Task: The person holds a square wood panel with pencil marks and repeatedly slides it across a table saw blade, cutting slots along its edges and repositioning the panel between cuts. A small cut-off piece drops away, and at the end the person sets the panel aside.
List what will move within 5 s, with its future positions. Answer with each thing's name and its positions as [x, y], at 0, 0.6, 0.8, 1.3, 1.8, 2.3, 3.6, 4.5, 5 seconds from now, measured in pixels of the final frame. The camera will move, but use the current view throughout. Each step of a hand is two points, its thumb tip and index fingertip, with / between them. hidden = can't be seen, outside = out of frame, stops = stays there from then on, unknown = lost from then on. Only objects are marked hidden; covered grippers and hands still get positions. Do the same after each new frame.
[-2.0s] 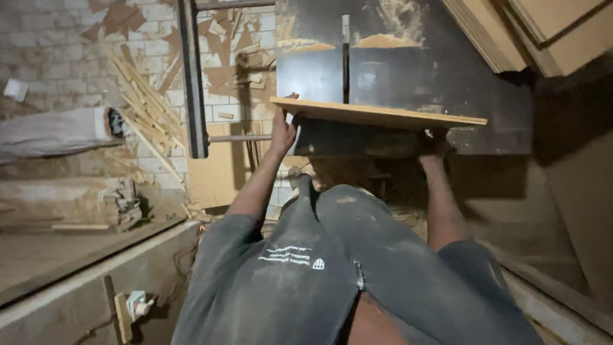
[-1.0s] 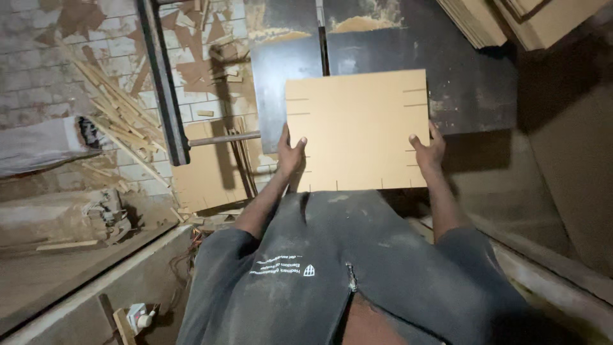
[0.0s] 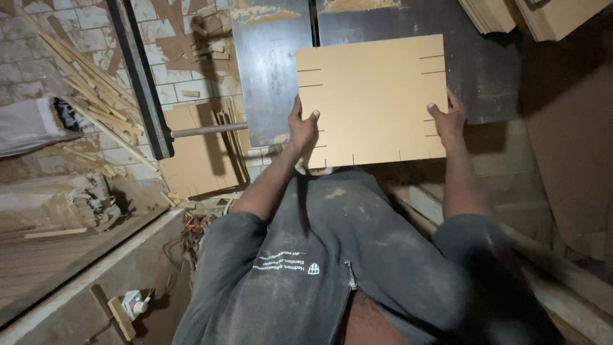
tan slotted wood panel: [373, 103] [370, 117] [352, 119] [345, 98] [334, 125] [303, 114] [279, 118] [258, 158] [245, 216]
left hand: [320, 107]/[306, 82] [316, 120]/[303, 98] [301, 127]/[287, 106] [295, 103]/[280, 80] [282, 131]/[268, 111] [251, 122]/[236, 99] [226, 128]/[209, 106] [198, 192]/[190, 189] [210, 274]/[207, 274]
right hand: [425, 98]/[444, 79] [418, 115]/[435, 96] [405, 118]/[419, 97] [400, 95]/[418, 76] [386, 122]/[402, 101] [358, 114]/[371, 94] [334, 114]/[344, 92] [303, 150]/[301, 127] [228, 189]/[221, 183]

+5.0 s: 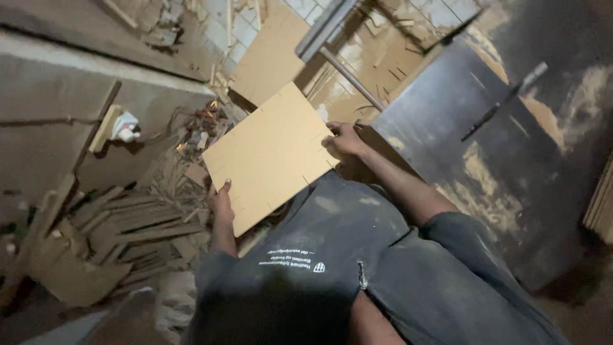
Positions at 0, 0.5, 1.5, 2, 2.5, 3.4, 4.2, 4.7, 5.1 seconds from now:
tan slotted wood panel: [270, 156] [279, 75] stops
tan slotted wood panel: hidden hidden hidden hidden hidden [528, 224] [500, 186] [498, 185] [495, 189]
left hand: [230, 178]/[223, 174] [225, 124]/[224, 123] [318, 171]/[313, 169] [344, 201]/[341, 192] [344, 195]/[343, 184] [508, 194]/[496, 188] [456, 141]/[468, 119] [434, 136]/[459, 112] [447, 142]/[459, 124]
right hand: [323, 138]/[320, 127] [303, 91]/[305, 74] outside unknown

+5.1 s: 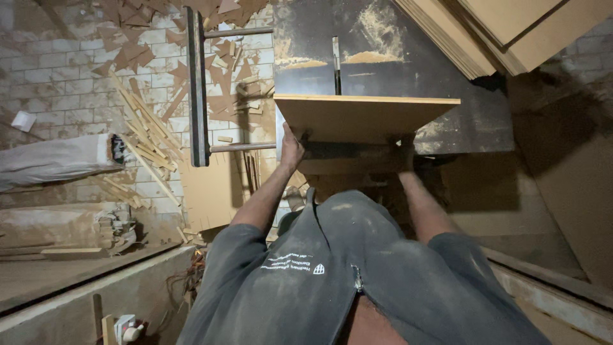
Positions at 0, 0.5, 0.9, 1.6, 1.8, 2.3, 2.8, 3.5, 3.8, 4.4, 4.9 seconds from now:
tan slotted wood panel: [362, 119] [363, 130] [360, 127] [373, 153] [373, 146] [370, 131] [369, 116] [359, 148] [358, 139] [356, 116] [327, 158]
left hand: [305, 124]/[296, 109] [304, 128]/[298, 116] [315, 148]/[299, 127] [336, 167]/[323, 151] [338, 160]/[327, 144] [335, 143]/[325, 125] [335, 124]/[324, 107] [324, 164]/[313, 148] [323, 153]/[314, 137] [323, 126]/[311, 112] [293, 172]/[281, 160]
right hand: [384, 125]/[394, 118] [389, 127]/[398, 117] [399, 154]/[413, 139] [408, 170]/[419, 151] [409, 162]/[421, 144] [405, 147]/[418, 130] [403, 128]/[416, 111] [397, 167]/[408, 150] [395, 157]/[406, 139] [393, 135]/[405, 119] [370, 178]/[378, 163]

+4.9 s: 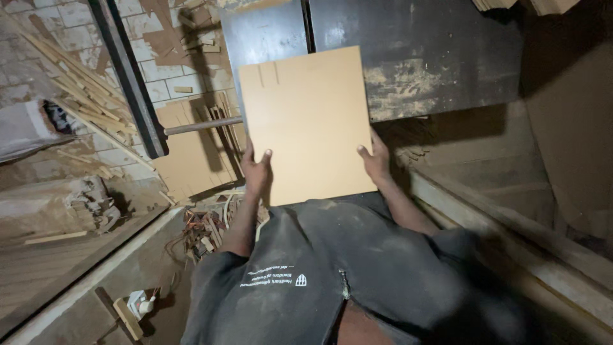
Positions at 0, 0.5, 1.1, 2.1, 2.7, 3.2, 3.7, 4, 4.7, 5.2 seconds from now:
tan slotted wood panel: [308, 127] [299, 115] [295, 87] [286, 115] [282, 85] [276, 134] [296, 135] [261, 155] [336, 112] [357, 125]
left hand: [271, 150]/[255, 135] [261, 137]/[248, 119] [256, 109]/[237, 89] [247, 140]/[229, 122] [242, 110]/[224, 91] [242, 156]/[220, 138] [251, 169]/[246, 144] [221, 168]/[195, 175] [286, 147]/[268, 126] [316, 150]/[301, 130]
right hand: [359, 146]/[368, 125] [348, 131]/[357, 110] [341, 101]/[353, 77] [335, 131]/[344, 109] [330, 102]/[341, 76] [321, 142]/[337, 112] [267, 128]/[267, 124] [292, 121]/[285, 115] [386, 125]/[392, 114] [399, 134]/[411, 114]

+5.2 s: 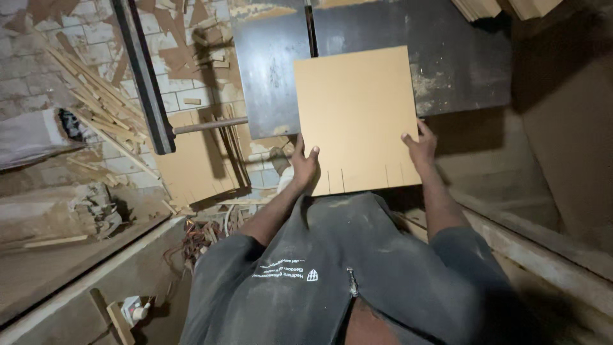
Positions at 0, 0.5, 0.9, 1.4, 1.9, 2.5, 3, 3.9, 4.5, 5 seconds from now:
tan slotted wood panel: [357, 122] [360, 103] [358, 83] [356, 82] [354, 115] [343, 102] [339, 71] [303, 115] [300, 88] [302, 109]
left hand: [318, 145]/[303, 126] [319, 129]/[306, 109] [316, 109]/[304, 89] [317, 105]/[300, 87] [311, 141]/[299, 125] [301, 131]/[287, 112] [299, 99]/[286, 77] [264, 142]/[252, 126] [262, 116]/[245, 96] [262, 136]/[248, 119]
right hand: [399, 131]/[410, 112] [402, 114]/[414, 95] [400, 94]/[412, 74] [399, 96]/[413, 76] [397, 130]/[409, 111] [387, 114]/[398, 94] [385, 84]/[399, 64] [351, 127]/[360, 108] [348, 96]/[358, 76] [349, 118]/[360, 97]

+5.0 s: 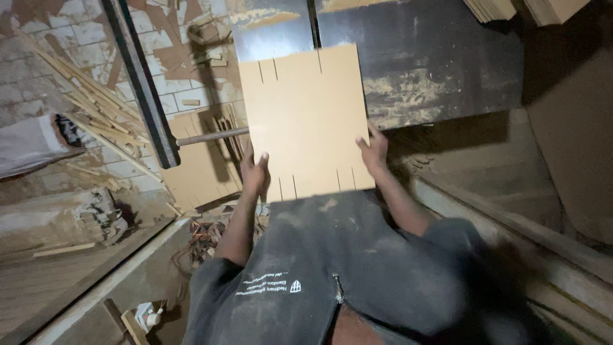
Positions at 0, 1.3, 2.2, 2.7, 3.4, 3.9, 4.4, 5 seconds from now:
tan slotted wood panel: [306, 124] [287, 102] [302, 118] [309, 119] [315, 125] [347, 136] [372, 118] [373, 95]
left hand: [267, 152]/[252, 135] [248, 133]/[233, 113] [266, 133]/[226, 122] [240, 113]/[214, 97] [239, 119]/[210, 100] [293, 147]/[275, 127] [319, 126]/[307, 106] [318, 103]/[304, 82]
right hand: [354, 131]/[365, 110] [334, 114]/[343, 92] [338, 137]/[309, 117] [389, 125]/[383, 105] [364, 114]/[367, 107] [400, 137]/[413, 118] [425, 121]/[439, 103] [425, 99]/[440, 81]

